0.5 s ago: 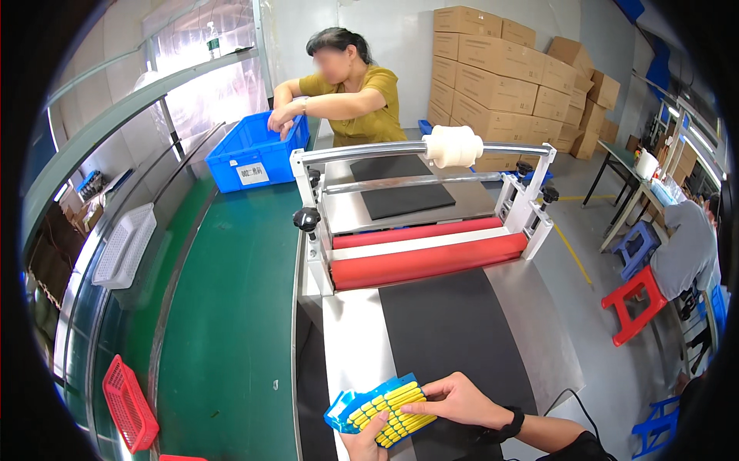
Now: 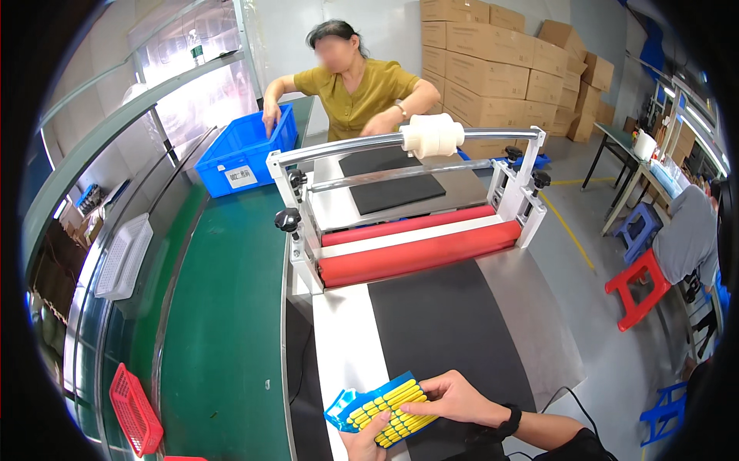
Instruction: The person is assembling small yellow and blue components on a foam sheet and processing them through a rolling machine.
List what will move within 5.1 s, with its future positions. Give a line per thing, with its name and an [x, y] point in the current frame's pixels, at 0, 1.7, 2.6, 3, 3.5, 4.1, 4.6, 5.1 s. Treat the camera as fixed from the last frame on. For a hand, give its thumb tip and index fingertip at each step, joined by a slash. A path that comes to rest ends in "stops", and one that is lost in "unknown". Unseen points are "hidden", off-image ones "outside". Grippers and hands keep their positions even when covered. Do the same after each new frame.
stack of blue cards with yellow strips: [379, 411] [346, 411] [359, 407] [364, 407] [372, 411] [368, 403] [389, 407] [419, 400]
blue card with yellow strips: hidden [389, 299] [438, 284] [472, 280] stops
left hand: [385, 417]/[357, 396] [361, 403]/[351, 393] [374, 397]/[360, 388] [380, 398]/[363, 388] [377, 399]/[369, 392] [368, 391]/[368, 383] [380, 398]/[390, 392] [411, 401]/[408, 385]
right hand: [407, 410]/[399, 400] [385, 292]/[385, 293] [437, 281]/[449, 274] [465, 279]/[478, 267] [476, 276]/[491, 262] outside [435, 413]/[430, 380] [434, 401]/[435, 385]

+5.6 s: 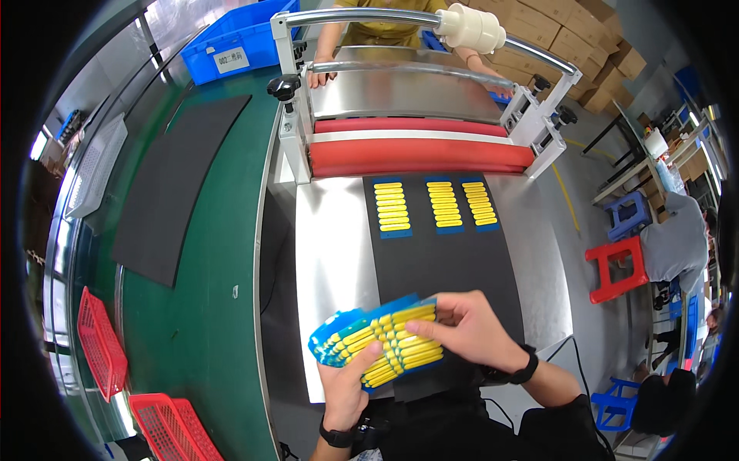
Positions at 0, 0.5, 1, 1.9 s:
stack of blue cards with yellow strips: [375, 341] [312, 346] [313, 343] [318, 338]
blue card with yellow strips: hidden [389, 281] [435, 265] [479, 253]
left hand: [374, 344]/[354, 322] [322, 337]/[313, 322] [321, 336]/[310, 319] [323, 328]/[312, 314]
right hand: [410, 324]/[407, 315] [391, 269]/[397, 267] [431, 252]/[443, 251] [475, 248]/[494, 241]

